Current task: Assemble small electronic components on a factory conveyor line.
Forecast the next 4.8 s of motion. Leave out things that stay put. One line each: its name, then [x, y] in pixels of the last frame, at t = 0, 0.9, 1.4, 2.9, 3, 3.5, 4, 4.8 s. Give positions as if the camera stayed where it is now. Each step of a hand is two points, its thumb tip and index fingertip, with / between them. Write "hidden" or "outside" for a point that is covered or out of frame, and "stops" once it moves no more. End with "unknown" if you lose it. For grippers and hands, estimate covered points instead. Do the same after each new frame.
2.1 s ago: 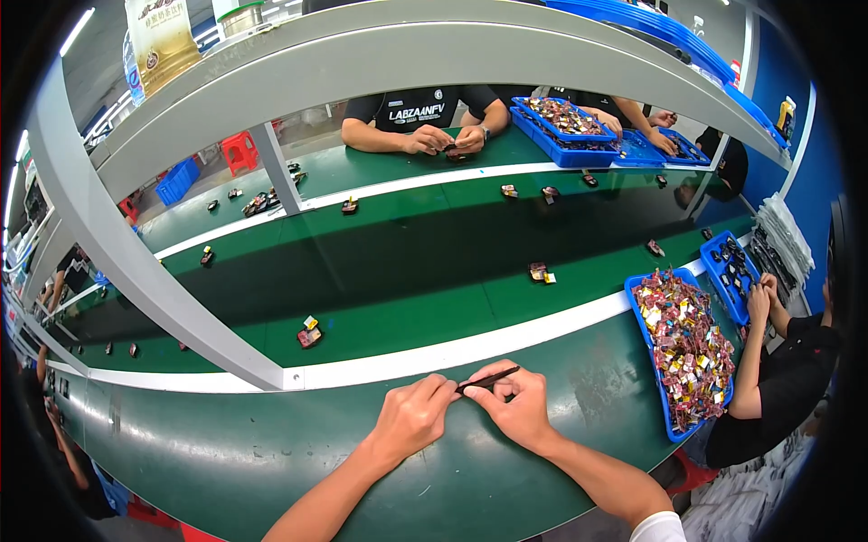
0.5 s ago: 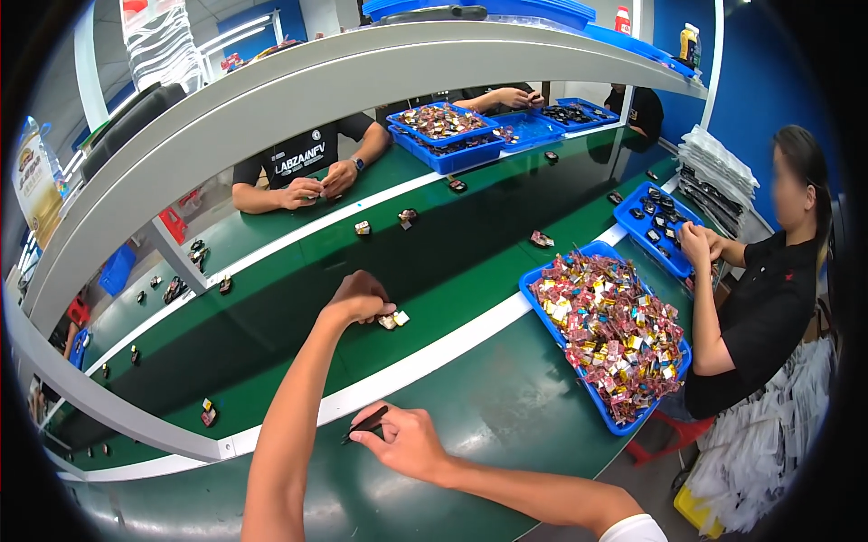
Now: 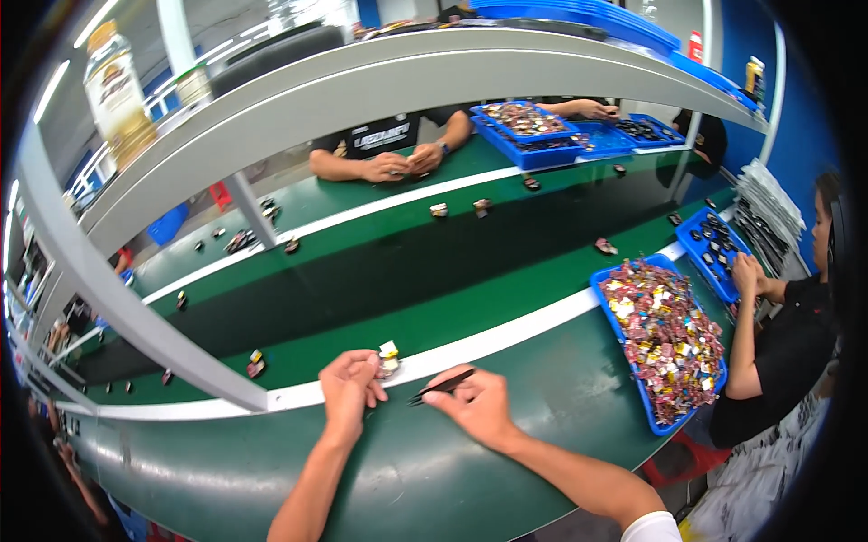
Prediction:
black tweezers: [445, 385] [464, 381] [460, 382] [464, 379] [464, 381] [462, 383] [462, 381] [466, 390]
small black module with circuit board and battery: [387, 362] [411, 383] [411, 383] [413, 386] [412, 386] [413, 390] [412, 391] [404, 389]
left hand: [378, 356]/[381, 356] [413, 379]/[414, 373] [414, 379]/[415, 374] [410, 380]/[421, 376] [411, 380]/[421, 376] [412, 382]/[424, 377] [414, 385]/[425, 377] [405, 379]/[419, 376]
right hand: [429, 394]/[434, 385] [448, 387]/[454, 380] [446, 388]/[452, 381] [448, 388]/[454, 376] [448, 389]/[453, 378] [444, 391]/[450, 383] stops

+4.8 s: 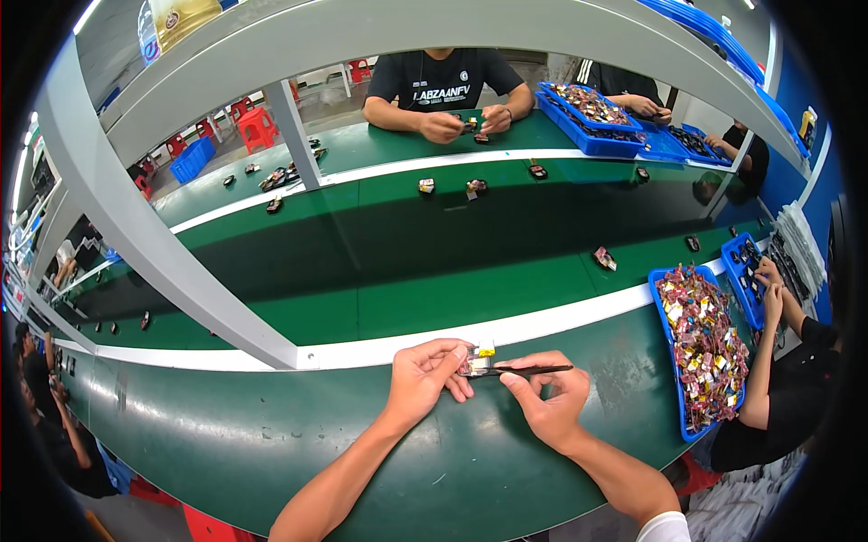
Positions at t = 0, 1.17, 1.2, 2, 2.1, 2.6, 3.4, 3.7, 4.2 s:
black tweezers: [529, 370] [518, 380] [518, 380] [509, 387] [509, 391] [502, 393] [491, 387] stops
small black module with circuit board and battery: [477, 362] [479, 363] [480, 363] [472, 365] [468, 365] [461, 367] [371, 315] [343, 297] [343, 297]
left hand: [462, 350]/[474, 348] [467, 354]/[476, 350] [467, 354]/[476, 350] [469, 363]/[473, 351] [465, 363]/[470, 351] [464, 362]/[468, 354] [413, 254]/[407, 253] [526, 253]/[522, 254] [508, 269]/[504, 277]
right hand: [505, 373]/[513, 364] [499, 380]/[503, 379] [499, 380]/[503, 379] [493, 384]/[498, 387] [492, 386]/[493, 387] [488, 388]/[488, 386] [481, 381]/[486, 376] stops

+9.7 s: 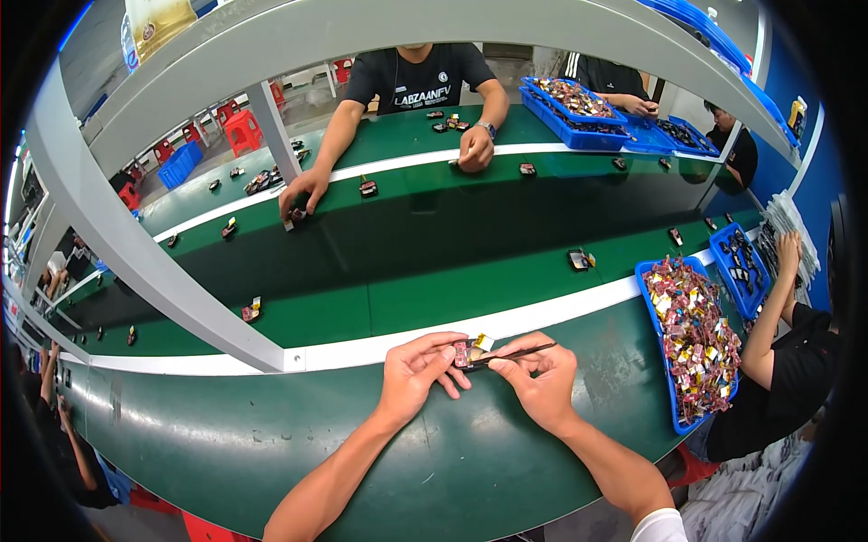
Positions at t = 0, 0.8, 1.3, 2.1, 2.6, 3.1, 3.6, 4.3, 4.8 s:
black tweezers: [515, 354] [511, 357] [508, 368] [503, 385] [476, 386] [471, 381] stops
small black module with circuit board and battery: [469, 354] [470, 361] [469, 359] [470, 359] [457, 360] [443, 352] [377, 285] [334, 280] [292, 297]
left hand: [454, 349]/[466, 338] [458, 353]/[470, 344] [455, 351]/[467, 340] [466, 358]/[469, 342] [443, 356]/[446, 347] [432, 353]/[434, 342] [368, 286]/[366, 278] [332, 280]/[327, 271] [335, 283]/[323, 262]
right hand: [496, 359]/[502, 351] [493, 365]/[499, 357] [489, 370]/[496, 363] [487, 377]/[488, 378] [469, 381]/[469, 376] [464, 379]/[462, 372] [462, 368]/[470, 364] stops

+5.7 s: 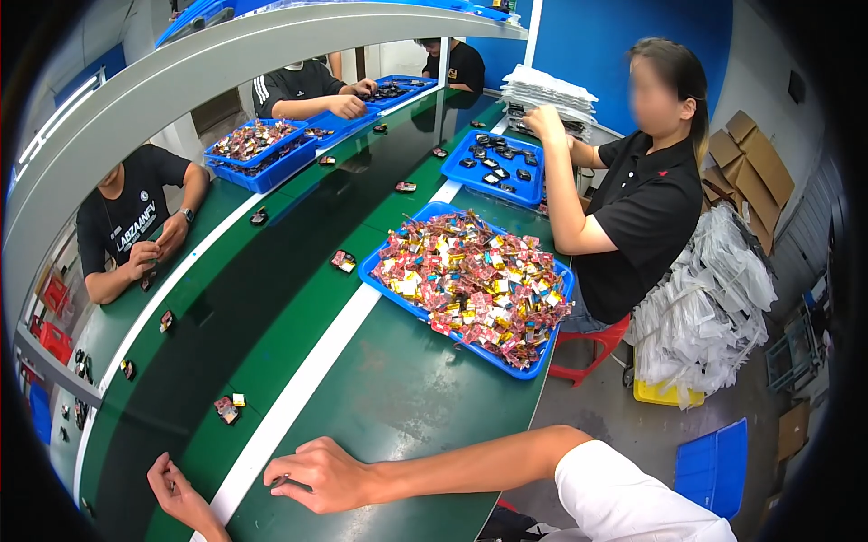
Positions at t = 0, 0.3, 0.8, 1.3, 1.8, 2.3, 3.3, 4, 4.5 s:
black tweezers: [290, 482] [291, 483] [291, 483] [291, 483] [291, 483] [291, 483] [291, 483] [296, 469] [297, 463]
small black module with circuit board and battery: [228, 409] [228, 409] [228, 409] [228, 409] [228, 409] [228, 409] [228, 409] [228, 409] [167, 495]
left hand: [167, 469]/[164, 459] [168, 465]/[166, 455] [166, 460]/[167, 453] [167, 459]/[170, 455] [163, 460]/[169, 456] [160, 461]/[170, 461] [168, 459]/[169, 456] [175, 458]/[175, 456] [199, 456]/[190, 455]
right hand: [277, 488]/[276, 480] [278, 489]/[277, 480] [278, 489]/[278, 481] [278, 488]/[279, 481] [278, 488]/[278, 481] [277, 489]/[278, 481] [279, 488]/[278, 480] [291, 475]/[284, 469] [292, 469]/[287, 463]

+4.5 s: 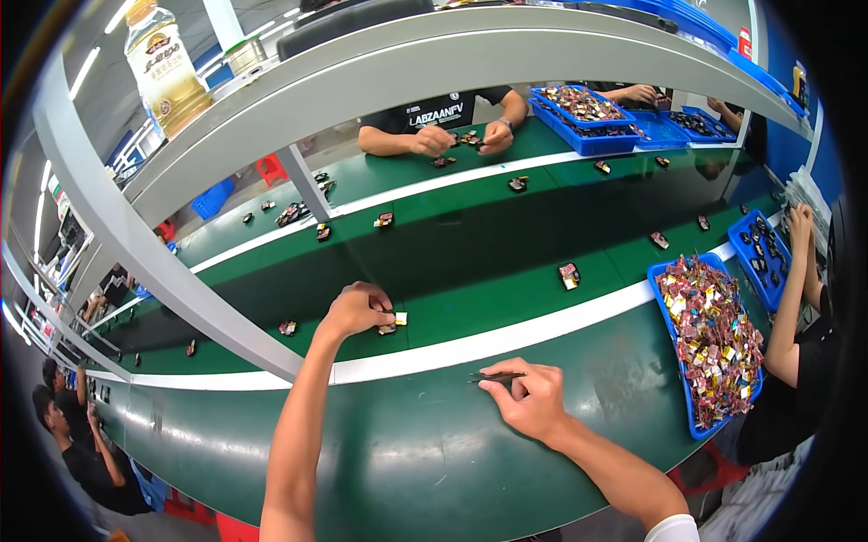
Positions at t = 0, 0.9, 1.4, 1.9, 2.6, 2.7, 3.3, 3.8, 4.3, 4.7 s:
black tweezers: [498, 378] [529, 356] [521, 368] stops
small black module with circuit board and battery: [388, 322] [459, 373] stops
left hand: [393, 315]/[382, 310] [468, 364]/[465, 363] stops
right hand: [487, 379]/[491, 372] [512, 363]/[519, 352] [506, 373]/[512, 366] stops

